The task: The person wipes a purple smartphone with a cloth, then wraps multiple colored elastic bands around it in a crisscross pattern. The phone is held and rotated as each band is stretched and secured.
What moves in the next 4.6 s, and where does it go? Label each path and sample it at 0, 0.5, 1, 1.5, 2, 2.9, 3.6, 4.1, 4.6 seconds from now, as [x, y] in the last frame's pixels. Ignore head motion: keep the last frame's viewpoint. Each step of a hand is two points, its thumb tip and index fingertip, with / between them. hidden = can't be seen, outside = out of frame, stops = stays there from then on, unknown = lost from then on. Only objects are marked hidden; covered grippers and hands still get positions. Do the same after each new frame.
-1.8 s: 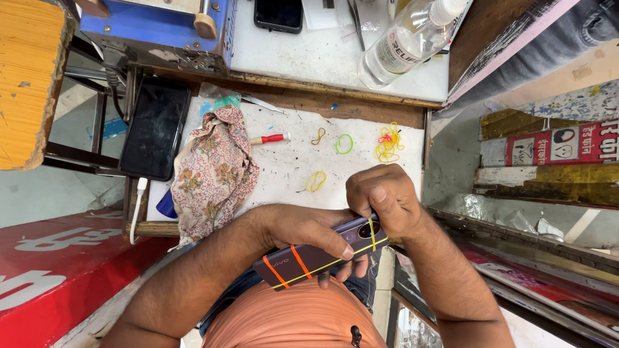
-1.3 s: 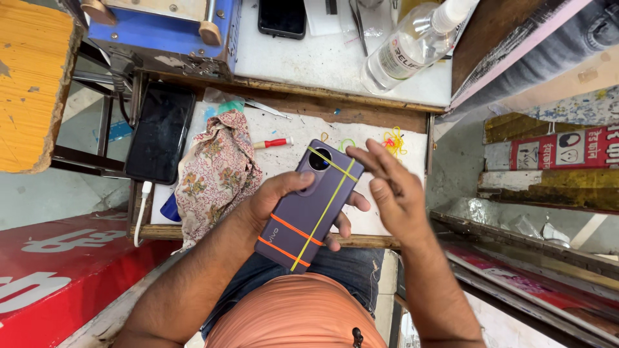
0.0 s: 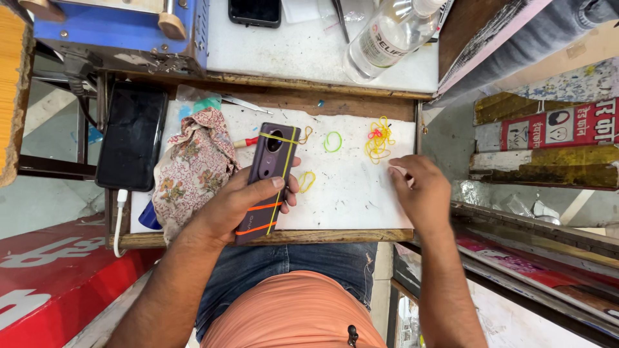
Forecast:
purple smartphone: [267, 181] [285, 187] [294, 181] [296, 176] [317, 180] [306, 186] [318, 174] [302, 206] [299, 205]
yellow rubber band: hidden [391, 155] [340, 176] [342, 184] [324, 176] [338, 170] [322, 173] [313, 174] [306, 177]
left hand: [278, 183]/[296, 166] [293, 196]/[310, 180] [285, 186]/[333, 175] [316, 195]/[335, 176] [317, 206]/[317, 176] [311, 216]/[341, 178] [324, 199]/[323, 157] [285, 180]/[339, 207] [284, 183]/[336, 199]
right hand: [393, 170]/[395, 161] [390, 152]/[391, 150] [345, 175]/[341, 179] [396, 217]/[403, 202] [367, 250]/[343, 206] [428, 160]/[403, 166] [332, 196]/[337, 179] [380, 196]/[357, 184] [356, 186]/[350, 175]

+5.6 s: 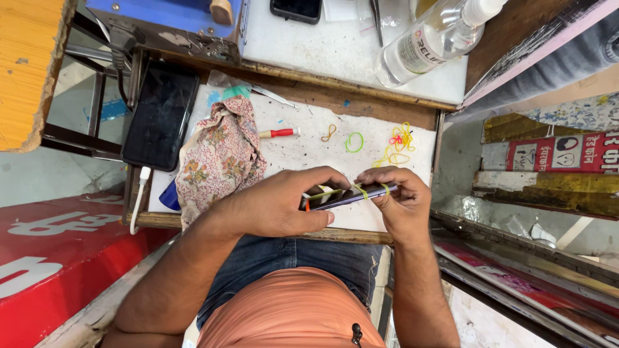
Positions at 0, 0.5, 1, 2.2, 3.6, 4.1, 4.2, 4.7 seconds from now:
purple smartphone: [346, 197] [337, 207] [313, 158] [324, 171] [329, 173] [336, 172] [319, 156] [285, 148]
yellow rubber band: [360, 191] [362, 207] [338, 182] [341, 202] [339, 208] [336, 209] [325, 192] [301, 178]
left hand: [327, 223]/[345, 190] [323, 228]/[342, 198] [319, 171]/[325, 153] [329, 189]/[335, 174] [330, 188]/[335, 160] [335, 186]/[338, 153] [322, 171]/[321, 142] [288, 167]/[282, 133]
right hand: [370, 194]/[377, 177] [354, 213]/[358, 199] [353, 186]/[356, 168] [349, 176]/[352, 183] [351, 171]/[353, 185] [381, 157]/[374, 171] [391, 162]/[393, 163] [402, 169]/[405, 162]

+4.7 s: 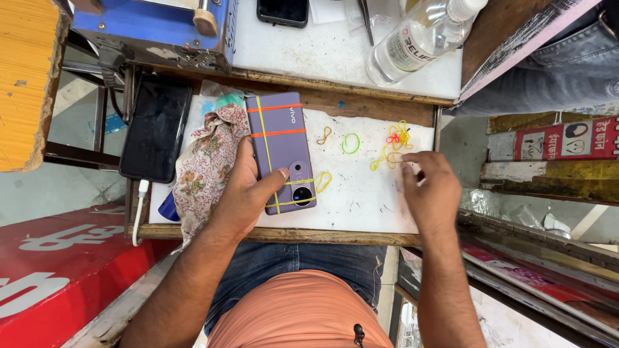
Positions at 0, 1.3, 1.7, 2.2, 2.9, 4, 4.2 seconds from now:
purple smartphone: [281, 153] [324, 190] [317, 198] [284, 127] [314, 135] [359, 161] [346, 148]
yellow rubber band: [299, 182] [312, 230] [296, 236] [287, 167] [303, 178] [332, 186] [335, 187]
yellow rubber band: hidden [348, 184] [361, 173] [376, 162] [342, 156] [371, 164] [353, 161]
left hand: [285, 172]/[278, 137] [311, 201]/[334, 178] [301, 212]/[323, 186] [281, 144]/[288, 131] [307, 155]/[310, 139] [337, 176]/[332, 152] [327, 163]/[326, 137]
right hand: [402, 167]/[404, 160] [355, 182]/[350, 182] [364, 187]/[343, 199] [477, 175]/[454, 189] [413, 189]/[403, 204] [441, 173]/[404, 164] [404, 181]/[388, 190]

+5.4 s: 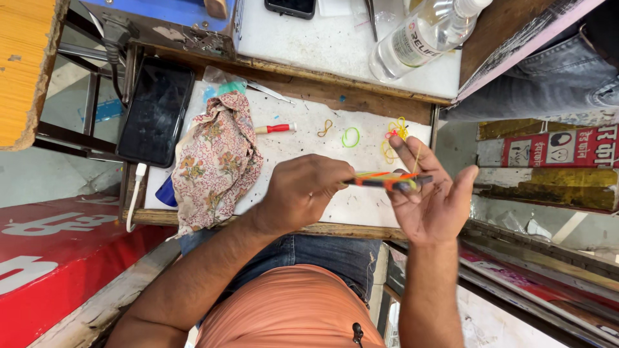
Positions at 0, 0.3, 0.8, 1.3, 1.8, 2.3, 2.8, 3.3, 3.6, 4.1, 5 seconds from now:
purple smartphone: [382, 180] [379, 175] [373, 153] [359, 144] [353, 141] [340, 134] [348, 135] [345, 139] [345, 136] [353, 130] [362, 132]
yellow rubber band: hidden hidden hidden [338, 184] [312, 173] [328, 177] [332, 179] [333, 181] [331, 180] [342, 177] [348, 178]
yellow rubber band: [411, 166] [400, 163] [379, 156] [357, 150] [346, 148] [340, 141] [345, 143] [339, 147] [341, 140] [346, 140] [353, 145]
left hand: [342, 185]/[348, 169] [343, 187]/[366, 168] [344, 182]/[341, 164] [339, 158]/[328, 129] [339, 161]/[327, 136] [325, 152]/[310, 127] [328, 153]/[312, 127] [329, 160]/[311, 138] [322, 148]/[307, 119] [335, 147]/[314, 122] [340, 146]/[325, 128]
right hand: [473, 174]/[417, 151] [415, 162]/[405, 156] [326, 186]/[313, 153] [379, 175]/[383, 168] [368, 163]/[365, 149] [372, 159]/[368, 149] [375, 158]/[374, 142] [375, 162]/[371, 153] [383, 162]/[376, 151] [386, 161]/[386, 149] [379, 159]/[386, 128]

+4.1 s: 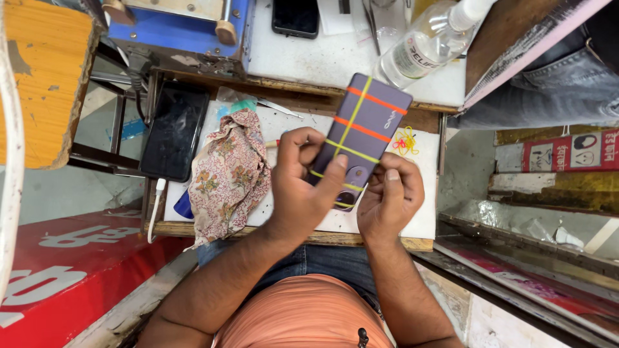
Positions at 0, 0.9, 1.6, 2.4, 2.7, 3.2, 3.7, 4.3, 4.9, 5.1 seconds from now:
purple smartphone: [359, 141] [368, 143] [356, 161] [356, 174] [354, 170] [336, 168] [346, 166] [351, 171] [339, 183] [347, 177]
yellow rubber band: [349, 187] [355, 188] [333, 201] [326, 204] [325, 208] [311, 151] [351, 152] [355, 156] stops
yellow rubber band: [352, 151] [359, 156] [348, 168] [349, 173] [346, 175] [334, 165] [341, 180] [352, 184] [346, 192] [349, 189]
left hand: [341, 158]/[320, 135] [346, 157]/[331, 140] [334, 178]/[335, 131] [330, 176]/[344, 147] [337, 184]/[345, 133] [320, 174]/[311, 128] [344, 187]/[335, 146] [334, 179]/[325, 139] [326, 179]/[330, 142] [332, 179]/[333, 143]
right hand: [393, 170]/[392, 158] [385, 168]/[393, 138] [386, 173]/[410, 134] [369, 183]/[390, 151] [393, 180]/[411, 147] [355, 189]/[363, 186] [344, 200]/[333, 177] [362, 188]/[354, 162] [388, 160]/[383, 139] [388, 160]/[398, 134]

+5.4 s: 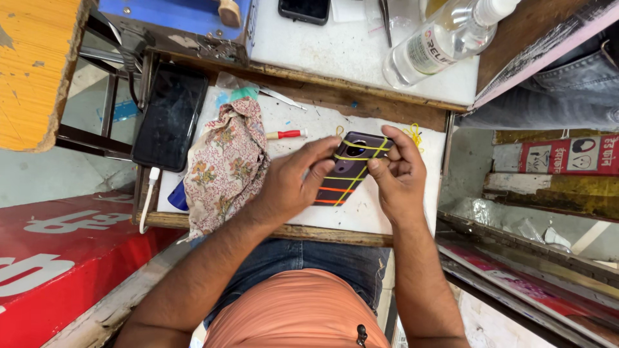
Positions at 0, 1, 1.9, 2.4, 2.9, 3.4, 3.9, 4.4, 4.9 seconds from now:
purple smartphone: [350, 168] [342, 171] [338, 172] [339, 171] [298, 155] [296, 160] [329, 186] [331, 196] [333, 186]
yellow rubber band: [354, 159] [344, 155] [344, 156] [340, 154] [303, 128] [301, 133] [338, 159] [345, 172] [341, 162]
yellow rubber band: [344, 178] [338, 178] [335, 179] [335, 178] [302, 161] [302, 167] [333, 194] [331, 206] [336, 196]
left hand: [336, 165]/[338, 137] [327, 147]/[335, 124] [325, 136]/[334, 123] [326, 140]/[331, 123] [295, 158]/[301, 145] [294, 162]/[300, 147] [325, 185]/[335, 164] [326, 194]/[344, 177] [328, 185]/[340, 164]
right hand: [370, 161]/[385, 128] [358, 159]/[367, 129] [383, 148]/[366, 132] [365, 149]/[365, 131] [434, 147]/[435, 142] [428, 154]/[427, 148] [353, 193]/[348, 187] [359, 188]/[350, 179] [352, 193]/[350, 187]

